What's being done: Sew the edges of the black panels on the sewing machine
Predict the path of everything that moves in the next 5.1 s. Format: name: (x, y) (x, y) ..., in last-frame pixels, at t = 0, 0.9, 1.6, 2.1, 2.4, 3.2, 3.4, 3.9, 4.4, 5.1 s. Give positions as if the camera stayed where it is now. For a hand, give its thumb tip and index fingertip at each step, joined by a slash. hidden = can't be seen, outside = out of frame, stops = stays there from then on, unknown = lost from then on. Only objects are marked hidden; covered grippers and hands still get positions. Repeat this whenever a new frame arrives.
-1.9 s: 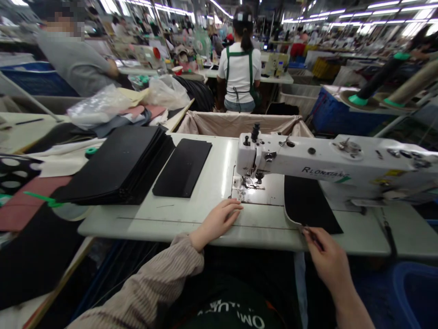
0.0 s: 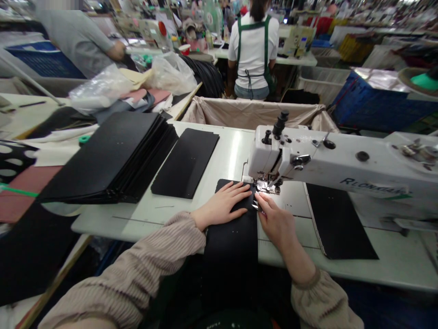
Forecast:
black panel with beige backing: (231, 236) (232, 232) (229, 223) (230, 207) (232, 195) (235, 174) (235, 169) (238, 159) stops
left hand: (246, 211)/(254, 194) (247, 210)/(254, 193) (245, 207)/(253, 201) (244, 206)/(254, 200) (243, 204)/(254, 200) (242, 202)/(253, 198) (242, 201)/(252, 197) (243, 198)/(251, 188) (246, 195)/(252, 185) (241, 194)/(252, 186)

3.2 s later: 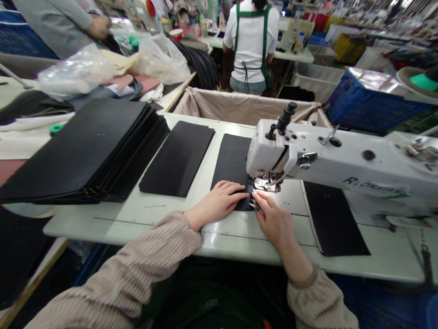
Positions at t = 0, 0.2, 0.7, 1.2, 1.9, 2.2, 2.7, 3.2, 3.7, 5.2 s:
black panel with beige backing: (233, 171) (233, 166) (236, 155) (235, 154) (236, 154) (234, 152) (209, 206) (218, 231) (228, 221) (231, 245)
small metal thread snips: (254, 205) (254, 206) (255, 206) (255, 207) (255, 206) (256, 203) (266, 205) (289, 264) (318, 289) (325, 240)
left hand: (239, 201)/(250, 196) (239, 200)/(250, 195) (240, 196)/(248, 186) (243, 194)/(249, 183) (238, 192)/(250, 184) (240, 191)/(247, 178) (239, 215)/(229, 191) (232, 276)/(249, 250) (295, 276)/(292, 275) (160, 222)/(162, 219)
right hand: (259, 208)/(253, 193) (259, 208)/(254, 193) (260, 208)/(254, 193) (261, 209)/(254, 194) (261, 209)/(254, 194) (260, 208)/(255, 194) (267, 208)/(262, 191) (287, 266)/(277, 246) (313, 290)/(308, 283) (309, 241)/(302, 235)

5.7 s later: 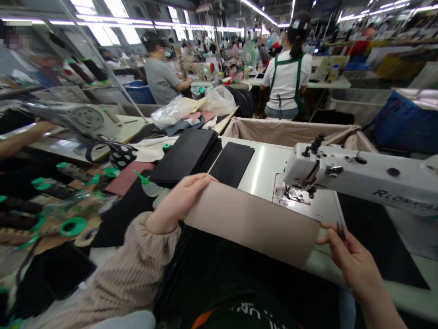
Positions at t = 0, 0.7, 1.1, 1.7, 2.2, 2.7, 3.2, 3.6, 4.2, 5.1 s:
black panel with beige backing: (250, 222) (229, 166) stops
black panel with beige backing: (378, 238) (376, 234) (373, 228) (298, 248) (256, 240) (264, 234) (263, 233) (264, 231) (263, 227) (265, 208)
small metal thread snips: (342, 234) (366, 266) (397, 269) (286, 278) (290, 211) stops
left hand: (209, 175)/(216, 182) (202, 182)/(202, 170) (299, 234)/(308, 230) (306, 261)/(318, 240) (272, 217)/(277, 202) (284, 211)/(289, 197) (283, 210)/(288, 195) (283, 210)/(288, 196) (282, 209)/(288, 197) (280, 205)/(286, 201)
right hand: (330, 234)/(324, 227) (367, 271)/(362, 252) (377, 258)/(379, 265) (277, 275)/(274, 272) (293, 214)/(286, 199) stops

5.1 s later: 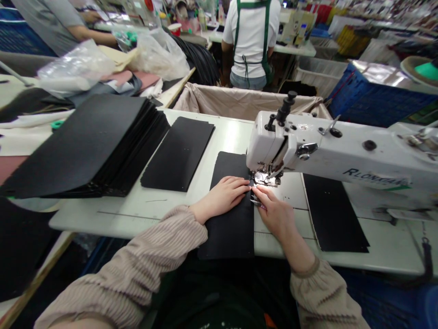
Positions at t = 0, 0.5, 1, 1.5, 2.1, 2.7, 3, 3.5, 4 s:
black panel with beige backing: (229, 201) (231, 184) (233, 168) (234, 156) (235, 148) (235, 148) (233, 150) (201, 229) (222, 214)
small metal thread snips: (256, 201) (255, 201) (256, 201) (256, 202) (256, 202) (258, 202) (259, 200) (263, 224) (318, 265)
left hand: (245, 196)/(252, 190) (244, 195)/(251, 190) (244, 194)/(251, 190) (244, 193)/(250, 187) (244, 190)/(250, 179) (243, 187)/(248, 174) (243, 179)/(243, 166) (197, 270)/(219, 244) (278, 257)/(279, 250)
right hand: (261, 204)/(253, 188) (262, 204)/(253, 188) (261, 203)/(254, 188) (262, 204)/(254, 188) (262, 204)/(255, 189) (262, 203)/(255, 189) (262, 203)/(255, 190) (267, 226)/(258, 210) (310, 260)/(300, 251)

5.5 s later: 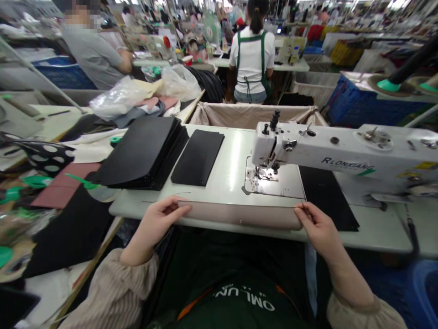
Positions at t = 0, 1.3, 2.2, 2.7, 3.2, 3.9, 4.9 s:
black panel with beige backing: (241, 215) (197, 157) stops
black panel with beige backing: (328, 196) (328, 196) (238, 235) (227, 224) (238, 221) (237, 220) (236, 211)
small metal thread snips: (306, 211) (329, 232) (255, 218) (261, 192) stops
left hand: (191, 208)/(192, 206) (151, 178)/(155, 170) (255, 226)/(264, 210) (245, 201)/(251, 187) (254, 200)/(258, 180) (253, 199)/(257, 180) (250, 189)/(257, 186)
right hand: (295, 212)/(292, 211) (324, 232)/(322, 217) (253, 219)/(247, 216) (266, 194)/(258, 181) stops

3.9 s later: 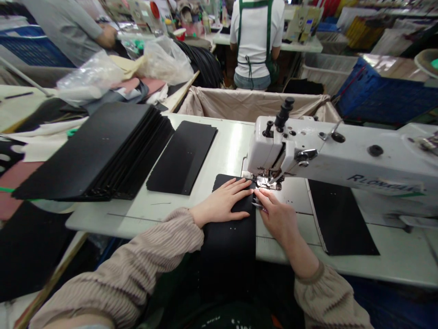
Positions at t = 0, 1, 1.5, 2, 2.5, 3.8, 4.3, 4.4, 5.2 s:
black panel with beige backing: (230, 232) (228, 220) (230, 202) (231, 186) (234, 170) (237, 151) (237, 151) (236, 151) (208, 221)
small metal thread snips: (258, 205) (257, 204) (258, 204) (258, 204) (258, 204) (259, 206) (260, 205) (260, 205) (273, 210)
left hand: (249, 216)/(255, 192) (245, 203)/(254, 199) (243, 201)/(253, 197) (242, 200)/(253, 196) (243, 200)/(253, 195) (244, 193)/(251, 180) (244, 193)/(252, 182) (244, 193)/(252, 182) (234, 240)/(232, 216)
right hand: (263, 207)/(255, 191) (263, 206)/(256, 190) (263, 206)/(256, 190) (264, 206)/(256, 190) (263, 205)/(256, 190) (263, 206)/(257, 191) (263, 207)/(258, 192) (263, 206)/(258, 192) (274, 214)/(267, 201)

